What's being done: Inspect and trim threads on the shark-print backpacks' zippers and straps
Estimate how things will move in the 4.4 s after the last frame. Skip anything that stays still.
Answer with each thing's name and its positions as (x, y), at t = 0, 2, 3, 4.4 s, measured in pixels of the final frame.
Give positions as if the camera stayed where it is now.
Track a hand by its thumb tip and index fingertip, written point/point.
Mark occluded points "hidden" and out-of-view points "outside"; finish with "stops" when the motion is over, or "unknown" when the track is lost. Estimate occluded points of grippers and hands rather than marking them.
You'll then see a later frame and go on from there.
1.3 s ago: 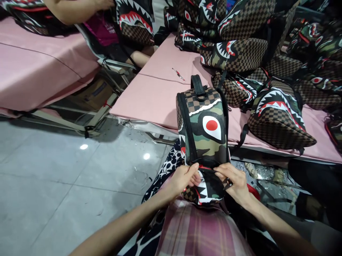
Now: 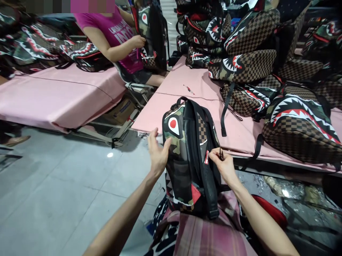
small black thread snips: (221, 154) (226, 152) (201, 157) (197, 157)
left hand: (173, 140)/(167, 131) (189, 118)/(177, 112) (189, 159)/(185, 160) (184, 154)/(183, 155)
right hand: (211, 152)/(212, 156) (217, 152)/(215, 151) (204, 159)/(203, 158) (201, 160)/(199, 155)

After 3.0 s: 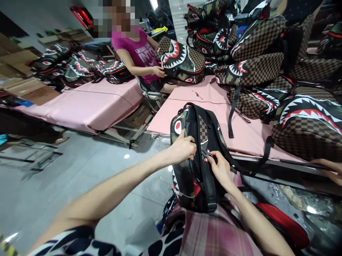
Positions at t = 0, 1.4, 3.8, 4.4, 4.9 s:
camo and checkered shark-print backpack: (197, 158) (197, 157) (213, 109) (225, 113) (226, 115)
small black thread snips: (206, 155) (202, 154) hidden (288, 109) (287, 107)
left hand: (195, 155)/(192, 156) (190, 151)/(190, 152) (182, 134)/(178, 118) (195, 117)/(201, 118) (194, 118)/(202, 118)

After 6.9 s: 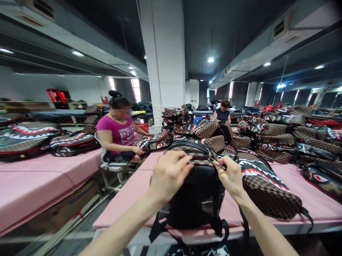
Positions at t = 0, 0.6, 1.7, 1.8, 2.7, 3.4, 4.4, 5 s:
camo and checkered shark-print backpack: (193, 185) (186, 185) (197, 200) (193, 202) (188, 204) (190, 201) (195, 195) (190, 200)
small black thread snips: (219, 164) (221, 172) (213, 154) (214, 156) (194, 147) (207, 151) (243, 165) (219, 180)
left hand: (184, 158)/(185, 152) (178, 176)/(175, 166) (184, 177)/(187, 164) (190, 181)/(188, 171) (177, 157)/(174, 167) (177, 152)/(179, 157) (199, 165)/(187, 169) (202, 155)/(192, 167)
right hand: (218, 164)/(216, 167) (210, 166)/(204, 160) (202, 157)/(195, 157) (198, 160)/(193, 161) (183, 154)/(193, 158) (199, 160)/(204, 164) (229, 159)/(224, 169) (202, 182)/(198, 178)

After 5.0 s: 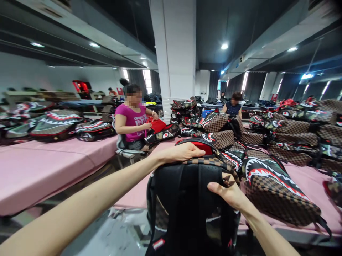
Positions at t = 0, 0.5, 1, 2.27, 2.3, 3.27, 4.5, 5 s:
camo and checkered shark-print backpack: (192, 201) (195, 197) (200, 197) (192, 228) (192, 228) (189, 228) (188, 231) (195, 201)
small black thread snips: (227, 182) (230, 175) (239, 178) (213, 203) (213, 204) hidden (231, 225) (229, 198)
right hand: (208, 182)/(203, 176) (216, 180)/(218, 183) (222, 180)/(226, 184) unknown

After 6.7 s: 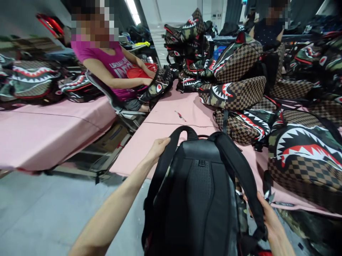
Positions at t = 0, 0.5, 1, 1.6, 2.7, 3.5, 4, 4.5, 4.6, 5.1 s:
camo and checkered shark-print backpack: (197, 199) (204, 200) (195, 214) (190, 219) (164, 251) (169, 255) outside (172, 255) stops
small black thread snips: (269, 198) (275, 201) (279, 220) (198, 185) (160, 218) (143, 225) (143, 225) (141, 225) (142, 225) (145, 225)
left hand: (171, 138)/(173, 141) (166, 139)/(171, 141) (164, 142)/(168, 142) (146, 177)/(149, 169) (146, 225)/(151, 209) (127, 220)/(131, 222) (125, 226)/(128, 229) (125, 229)/(128, 229) stops
right hand: (254, 194)/(250, 193) (257, 194)/(257, 194) (263, 212)/(269, 208) (201, 182)/(200, 183) (142, 225)/(155, 222) (141, 228)/(147, 221) (143, 230)/(148, 222) (144, 229)/(149, 223) (145, 228)/(150, 223) (148, 228)/(152, 221)

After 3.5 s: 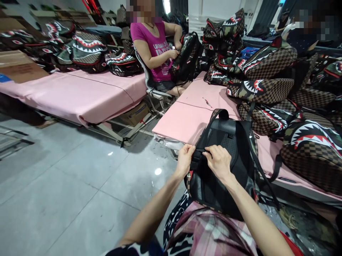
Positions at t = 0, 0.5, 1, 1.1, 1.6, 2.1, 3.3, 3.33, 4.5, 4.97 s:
camo and checkered shark-print backpack: (222, 167) (222, 168) (224, 168) (224, 168) (224, 168) (223, 168) (231, 164) (230, 165) hidden (224, 162)
small black thread snips: (204, 151) (204, 151) (202, 152) (202, 152) (204, 152) (202, 154) (219, 166) (219, 167) hidden (234, 149)
left hand: (196, 146)/(193, 151) (197, 147)/(193, 153) (197, 148)/(193, 153) (198, 149)/(193, 154) (198, 149)/(193, 154) (198, 149)/(193, 154) (206, 155)/(202, 157) (205, 155)/(202, 157) (207, 155)/(216, 147) (228, 135)/(228, 134)
right hand: (205, 152)/(205, 151) (206, 153)/(207, 151) (205, 153)/(206, 153) (205, 153)/(206, 153) (208, 154)/(208, 152) (206, 155)/(206, 153) (205, 168)/(207, 170) (204, 167)/(206, 170) unknown

